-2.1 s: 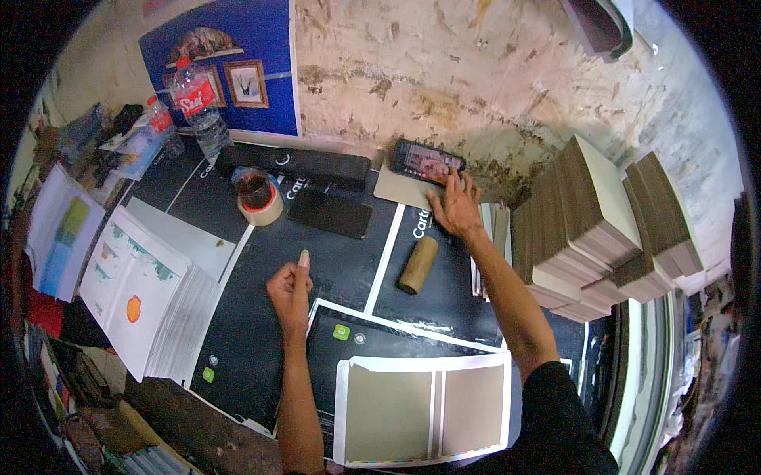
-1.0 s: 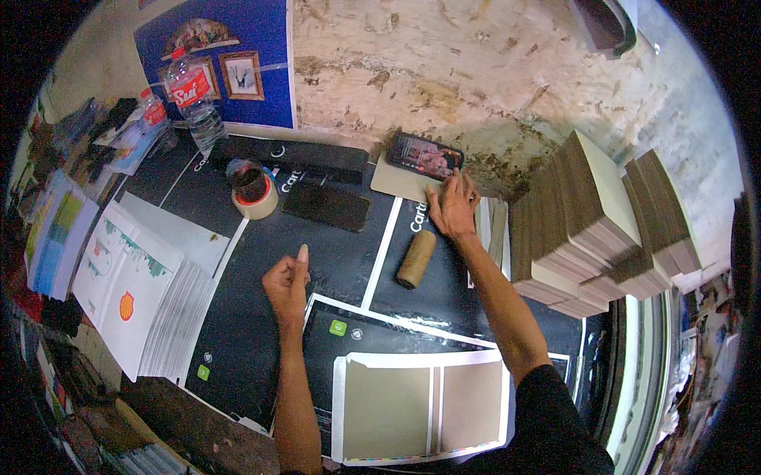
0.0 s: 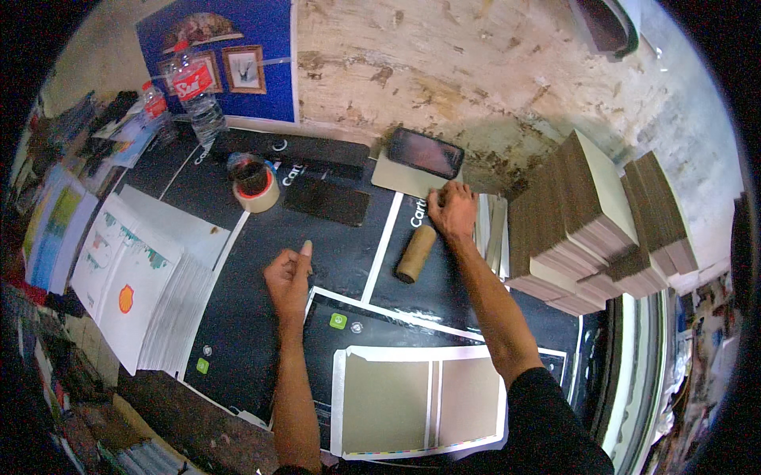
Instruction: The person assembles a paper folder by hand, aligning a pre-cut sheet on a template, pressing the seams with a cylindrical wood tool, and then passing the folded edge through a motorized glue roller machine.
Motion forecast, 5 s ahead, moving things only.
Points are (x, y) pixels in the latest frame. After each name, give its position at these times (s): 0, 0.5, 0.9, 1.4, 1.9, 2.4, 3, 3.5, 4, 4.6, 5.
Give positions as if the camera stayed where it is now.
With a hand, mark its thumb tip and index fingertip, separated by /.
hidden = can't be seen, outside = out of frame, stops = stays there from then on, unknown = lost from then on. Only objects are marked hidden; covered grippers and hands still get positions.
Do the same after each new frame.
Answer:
right hand: (433, 192)/(446, 191) (329, 220)/(345, 174) (326, 220)/(329, 171) (327, 221)/(322, 173) (326, 221)/(323, 169) (318, 223)/(328, 178) (394, 183)/(408, 163) (421, 192)/(443, 166) (438, 195)/(464, 166) (409, 183)/(408, 152) (428, 178)/(443, 151)

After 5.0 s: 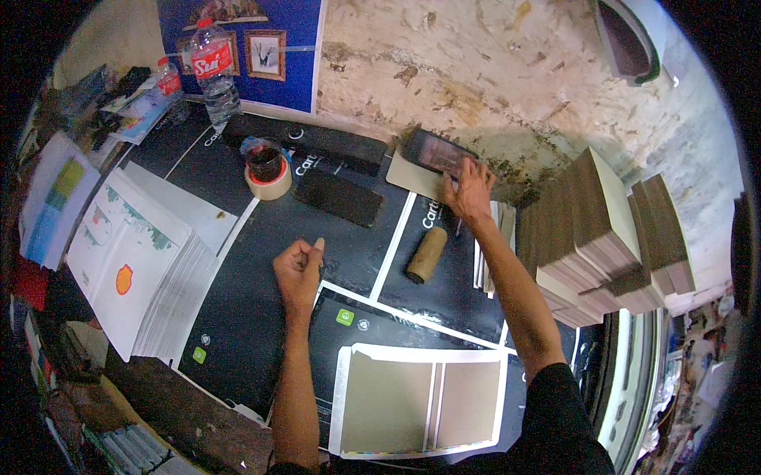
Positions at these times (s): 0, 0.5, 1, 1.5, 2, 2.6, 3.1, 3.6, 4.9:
smartphone with lit screen: (440, 156) (440, 156) (440, 156) (464, 165) (454, 156) (453, 148) stops
left hand: (321, 242)/(317, 262) (316, 241)/(308, 263) (320, 242)/(314, 262) (326, 242)/(320, 262) (324, 243)/(317, 265) (327, 243)/(320, 263) (322, 241)/(316, 263) (318, 237)/(312, 256) (367, 458)/(360, 447)
right hand: (442, 181)/(459, 156) (428, 172)/(454, 153) (477, 163)/(471, 169) (490, 131)/(483, 142) (491, 127)/(476, 136) (482, 139)/(462, 137) (484, 144)/(467, 145) (452, 282)/(460, 268) (393, 387)/(402, 351)

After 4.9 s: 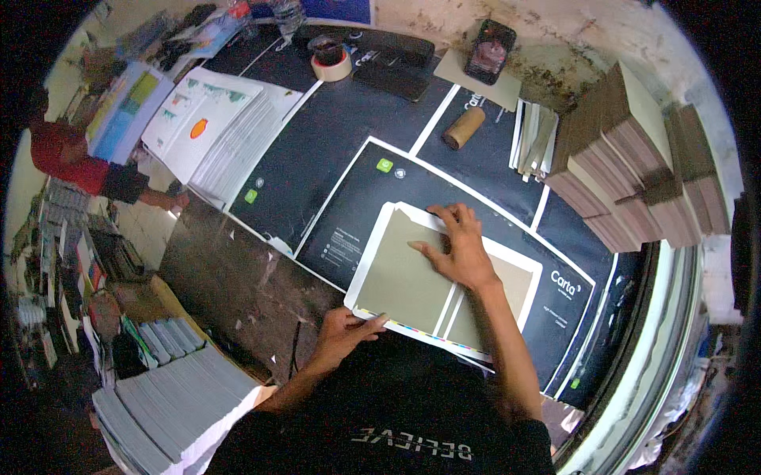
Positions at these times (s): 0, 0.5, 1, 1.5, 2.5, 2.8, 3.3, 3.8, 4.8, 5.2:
left hand: (382, 320)/(379, 312) (387, 267)/(374, 231) (405, 284)/(383, 228) (425, 270)/(402, 202) (420, 277)/(369, 223) (413, 301)/(370, 247) (408, 296)/(377, 252) (401, 291)/(377, 246) (284, 376)/(285, 370) (336, 341)/(350, 323)
right hand: (421, 244)/(433, 208) (439, 229)/(461, 195) (437, 245)/(406, 192) (432, 237)/(421, 204) (390, 268)/(385, 207) (392, 281)/(380, 242) (405, 241)/(428, 191) (432, 321)/(455, 277) (453, 450)/(452, 454) (477, 427)/(477, 431)

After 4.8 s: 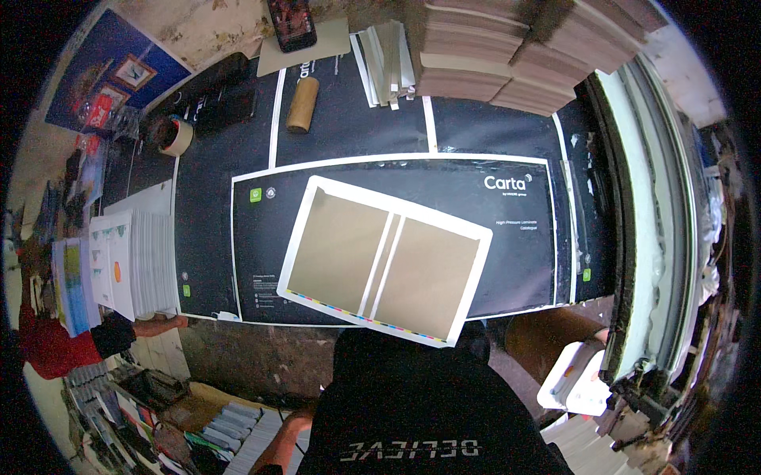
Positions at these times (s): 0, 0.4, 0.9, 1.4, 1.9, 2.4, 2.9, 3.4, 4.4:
wooden cylinder tool: (302, 104) (302, 104) (302, 104) (302, 104) (302, 104) (359, 134) (494, 211) (497, 197) (486, 168)
white printed folder cover with grey board lining: (384, 262) (384, 262) (366, 271) (310, 235) (295, 251) (300, 257) (294, 255) stops
left hand: (322, 407)/(321, 401) (321, 366)/(324, 344) (348, 324)/(364, 310) (314, 252)/(317, 211) (359, 253)/(378, 231) (405, 239)/(427, 208) (384, 233)/(404, 212) (378, 235)/(390, 217) (372, 225)/(377, 203)
right hand: (508, 390)/(509, 394) (511, 365)/(514, 368) (463, 308)/(443, 281) (421, 236)/(414, 209) (343, 138)/(318, 107) (359, 150)/(363, 126) (504, 213)/(493, 186) (485, 196)/(481, 167) (452, 186)/(469, 127)

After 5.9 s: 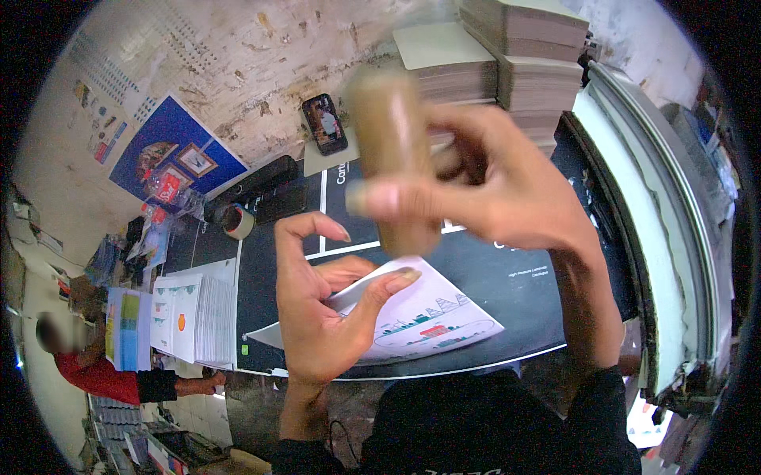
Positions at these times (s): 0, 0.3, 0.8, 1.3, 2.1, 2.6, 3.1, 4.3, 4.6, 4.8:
wooden cylinder tool: (394, 163) (414, 149) (597, 231) (526, 252) (617, 237) (512, 238) (479, 150) (384, 73) (446, 112) (609, 210)
white printed folder cover with grey board lining: (386, 318) (371, 319) (339, 291) (358, 256) (372, 295) (372, 293) (380, 281) (356, 283) (328, 290) (325, 272)
left hand: (405, 275)/(346, 234) (398, 275)/(344, 212) (305, 235)/(290, 202) (227, 230)/(187, 204) (392, 291)/(400, 271) (373, 293)/(392, 268) (381, 291)/(390, 268) (360, 287)/(367, 269) (326, 277)/(311, 246) (276, 232)/(243, 187)
right hand: (382, 199)/(396, 145) (409, 192)/(404, 142) (607, 225)/(589, 192) (452, 246)/(498, 236) (648, 293)/(603, 156) (566, 280)/(559, 137) (410, 287)/(470, 76) (380, 261)/(395, 72) (489, 120)/(463, 68) (611, 191)/(596, 161)

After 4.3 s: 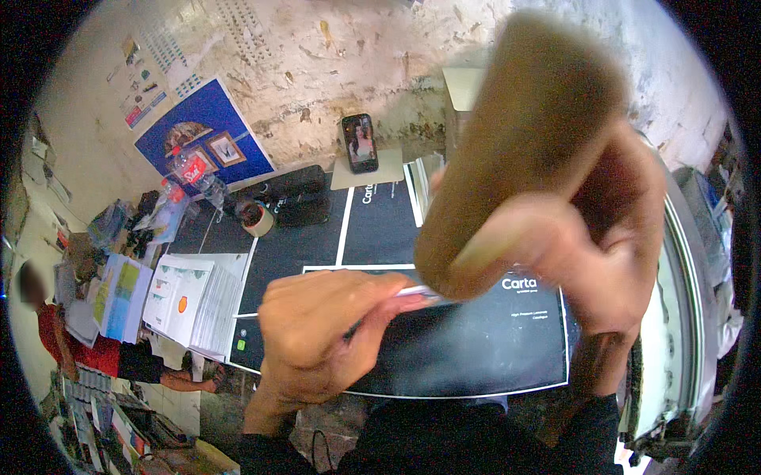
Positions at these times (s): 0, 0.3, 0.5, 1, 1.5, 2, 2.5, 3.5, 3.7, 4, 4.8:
wooden cylinder tool: (520, 157) (518, 174) (612, 264) (540, 309) (493, 315) (514, 317) (519, 294) (491, 246) (503, 253) (507, 282) (500, 253)
white printed folder cover with grey board lining: (398, 296) (371, 299) (372, 282) (405, 287) (373, 314) (395, 314) stops
left hand: (399, 301)/(413, 285) (368, 287)/(366, 256) (332, 237)/(308, 189) (304, 250)/(289, 224) (259, 319)/(253, 303) (449, 306)/(457, 289) (446, 303)/(451, 293) (437, 302)/(440, 293) (437, 299)/(440, 291) (440, 295)/(440, 276) (432, 296)/(441, 257)
right hand: (475, 272)/(485, 133) (545, 187)/(521, 133) (615, 249)/(606, 222) (515, 296)/(526, 284) (451, 313)/(477, 302) (506, 297)/(510, 290) (534, 290)/(521, 277) (474, 282)/(497, 229) (477, 277)/(497, 233) (517, 275)/(505, 265) (483, 273)/(501, 232)

